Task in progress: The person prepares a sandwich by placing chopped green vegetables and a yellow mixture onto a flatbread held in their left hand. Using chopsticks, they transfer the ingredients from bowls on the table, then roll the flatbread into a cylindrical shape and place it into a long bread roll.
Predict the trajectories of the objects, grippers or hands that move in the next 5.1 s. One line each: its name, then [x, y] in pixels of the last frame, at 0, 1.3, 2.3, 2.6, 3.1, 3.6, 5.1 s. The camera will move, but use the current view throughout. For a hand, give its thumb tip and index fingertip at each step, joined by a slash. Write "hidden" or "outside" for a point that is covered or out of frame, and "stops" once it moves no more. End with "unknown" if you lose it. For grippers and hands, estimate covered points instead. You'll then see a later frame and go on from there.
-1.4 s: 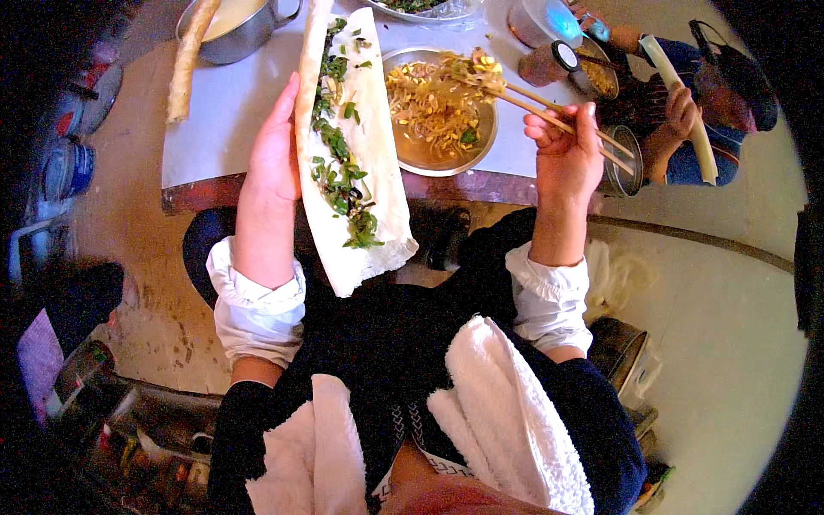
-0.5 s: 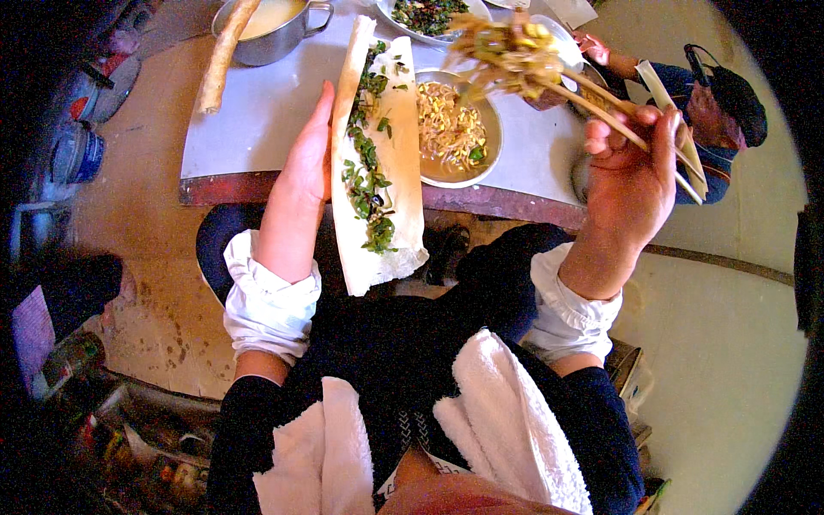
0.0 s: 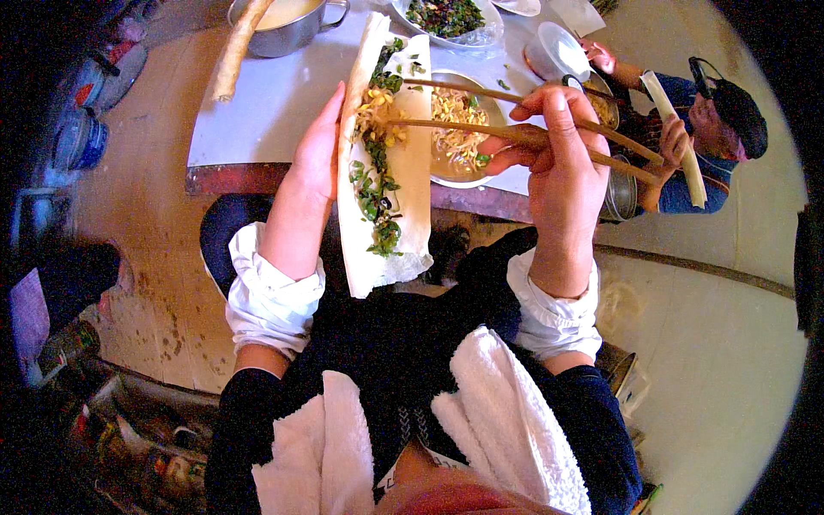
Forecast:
pair of wooden chopsticks: [530, 125] [579, 107] [562, 141] [548, 144] [543, 148] [540, 139] [569, 161]
left hand: [347, 86]/[394, 87] [355, 87]/[394, 87] [335, 91]/[372, 82] [335, 86]/[376, 77] [332, 89]/[371, 82] [334, 89]/[374, 80] [334, 90]/[377, 85]
right hand: [554, 96]/[525, 104] [615, 96]/[586, 99] [589, 128]/[562, 124] [565, 130]/[544, 125] [562, 137]/[542, 135] [561, 130]/[542, 120] [593, 150]/[570, 147]

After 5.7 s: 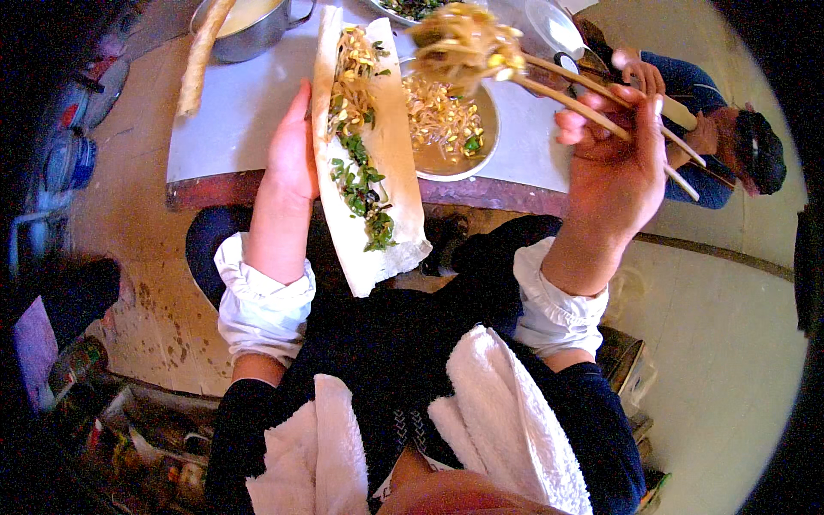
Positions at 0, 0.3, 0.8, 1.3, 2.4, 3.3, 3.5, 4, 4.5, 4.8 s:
thin flatbread wrap: [363, 154] [369, 150] [369, 149] [378, 150] [356, 155] stops
pair of wooden chopsticks: [605, 113] [520, 113] [519, 174] [491, 107] [568, 154] [555, 140] [537, 149] [538, 138] [509, 128] [517, 131]
left hand: [312, 84]/[362, 75] [310, 79]/[360, 69] [314, 76]/[362, 66] [323, 79]/[371, 74] [301, 82]/[347, 71] [294, 86]/[341, 76] [294, 85]/[339, 76] [293, 90]/[336, 78] [308, 82]/[353, 74] [303, 87]/[350, 76]
right hand: [656, 109]/[612, 88] [544, 81]/[513, 81] [541, 137]/[510, 146] [528, 83]/[500, 89] [588, 140]/[574, 140] [567, 121]/[552, 122] [547, 129]/[533, 131] [551, 120]/[532, 119] [532, 110]/[510, 112] [545, 117]/[523, 117]

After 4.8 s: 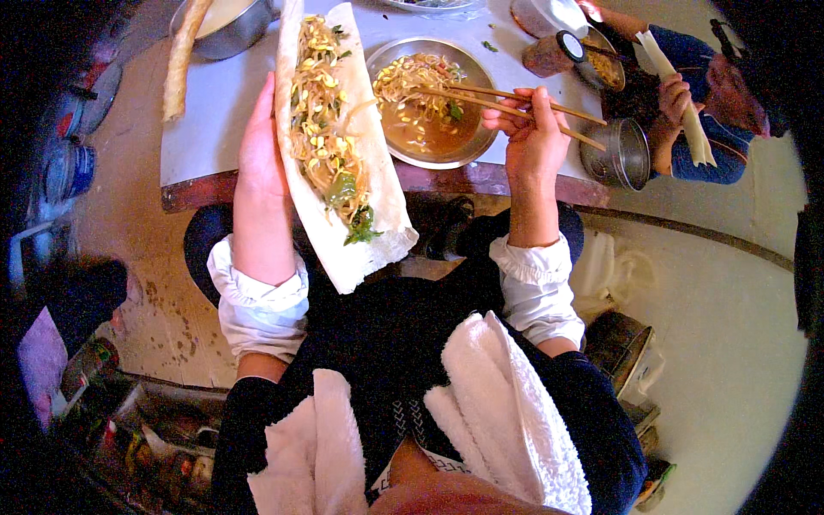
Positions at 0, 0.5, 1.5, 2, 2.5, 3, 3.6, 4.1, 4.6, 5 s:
thin flatbread wrap: [335, 149] [334, 150] [341, 145] [342, 141] [348, 138] [355, 127] [338, 138] stops
pair of wooden chopsticks: [515, 107] [533, 95] [492, 163] [469, 178] [480, 71] [501, 19] [590, 119] [554, 141] [557, 147] [622, 298]
left hand: [275, 79]/[324, 62] [273, 81]/[316, 63] [275, 75]/[318, 55] [281, 73]/[328, 58] [301, 68]/[356, 63] [313, 65]/[365, 59] [282, 72]/[332, 57] [291, 69]/[336, 57] [284, 70]/[329, 53] [283, 69]/[329, 51]
right hand: [545, 91]/[521, 92] [579, 96]/[552, 87] [554, 131]/[510, 140] [512, 136]/[479, 146] [513, 37]/[479, 45] outside/[504, 1] [594, 91]/[567, 88] [585, 129]/[567, 127] [585, 131]/[562, 131] [736, 180]/[726, 223]

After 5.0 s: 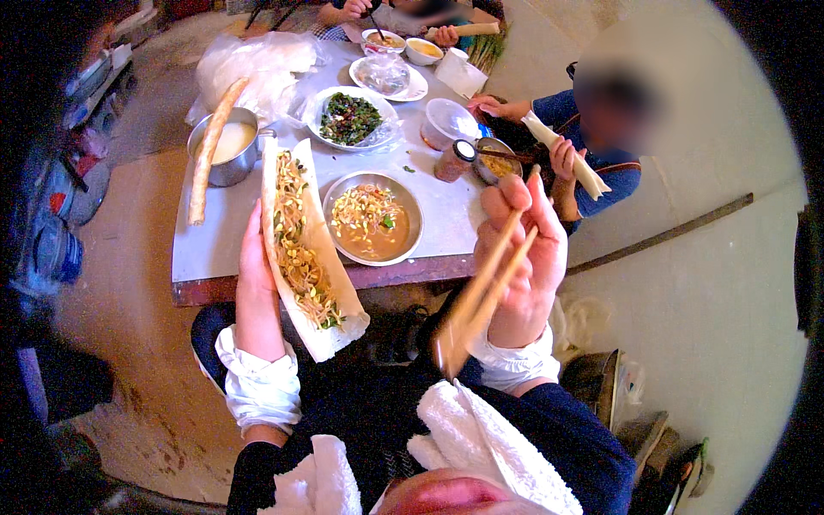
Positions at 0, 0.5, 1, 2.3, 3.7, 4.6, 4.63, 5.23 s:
thin flatbread wrap: [305, 251] [303, 252] [299, 254] [311, 255] [246, 230] [355, 356] [361, 357] [404, 368]
pair of wooden chopsticks: [487, 286] [477, 273] [421, 295] hidden [393, 206] [415, 181] [418, 181] [467, 209]
metal bowl of bean sprouts: [373, 219] [373, 219] [370, 222] [331, 211] stops
left hand: [260, 202]/[289, 189] [259, 202]/[286, 191] [256, 205]/[282, 192] [266, 196]/[296, 184] [207, 259]/[232, 198] [335, 448]/[358, 391] [344, 457]/[369, 401] outside/[458, 507]
right hand: [541, 178]/[527, 206] [493, 217]/[489, 245] [411, 255]/[400, 269] [324, 284]/[337, 238] [388, 216]/[361, 190] [371, 199]/[362, 177] [373, 200]/[364, 179] [398, 226]/[392, 199]

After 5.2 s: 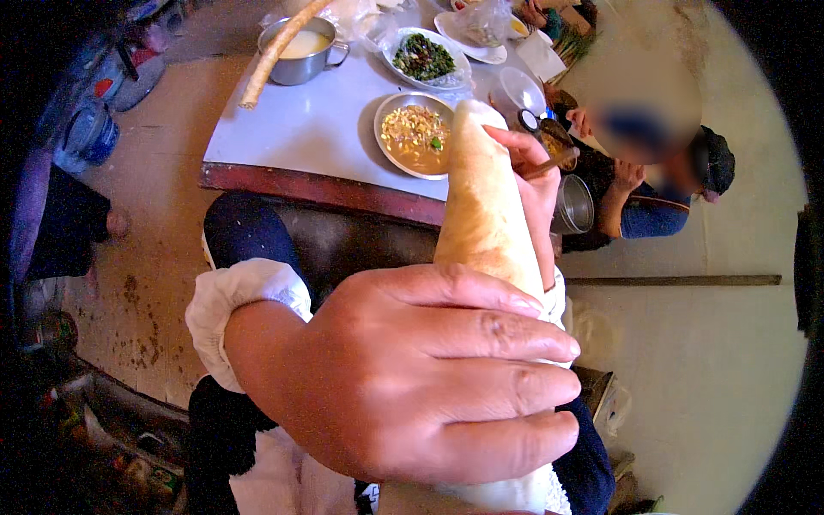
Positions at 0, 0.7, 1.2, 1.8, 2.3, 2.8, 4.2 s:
thin flatbread wrap: [487, 277] [483, 253] [479, 252] [484, 243] [469, 249] [498, 239] [435, 235]
pair of wooden chopsticks: [551, 162] [527, 153] [536, 159] [540, 155] [528, 145] [536, 147] [507, 159]
left hand: [524, 438]/[548, 418] [527, 403]/[555, 400] [548, 437]/[557, 431] [548, 387]/[561, 391] [526, 376]/[527, 387] [560, 367]/[573, 357] [484, 293]/[499, 236]
right hand: [485, 157]/[485, 132] [468, 157]/[466, 133] [475, 159]/[473, 133] [480, 158]/[478, 135] [471, 157]/[466, 135] [476, 157]/[470, 137] [473, 145]/[468, 127]

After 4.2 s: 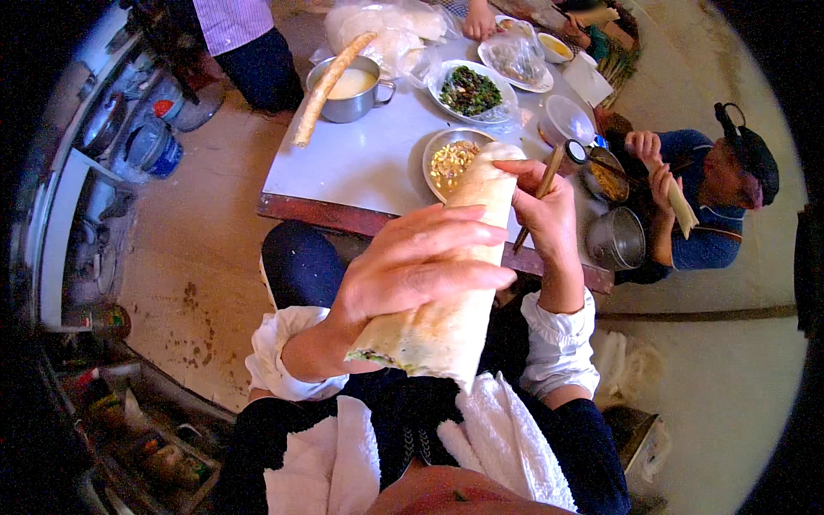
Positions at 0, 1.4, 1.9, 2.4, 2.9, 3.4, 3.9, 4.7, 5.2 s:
thin flatbread wrap: [451, 277] [365, 201] [303, 195] [290, 206] [280, 209] [269, 212] [280, 211] [304, 210] [297, 208]
pair of wooden chopsticks: [539, 196] [502, 175] [508, 119] [417, 94] [429, 112] [340, 68] [479, 79] [495, 142] [453, 102]
long thin golden bread roll: [328, 84] [328, 84] [328, 84] [328, 84] [328, 84] [338, 94] [419, 58] [482, 136] [473, 155]
large metal mug: [345, 89] [345, 89] [345, 89] [352, 88] [366, 96] stops
left hand: [474, 339]/[491, 283] [386, 242]/[381, 141] [300, 217]/[302, 193] [286, 234]/[287, 211] unknown
right hand: [503, 183]/[499, 164] [478, 177]/[483, 162] [455, 92]/[452, 93] [385, 84]/[393, 91] [401, 98]/[407, 107] [338, 78]/[368, 75] [419, 33]/[431, 42] [491, 151]/[502, 149] [453, 124]/[468, 121]

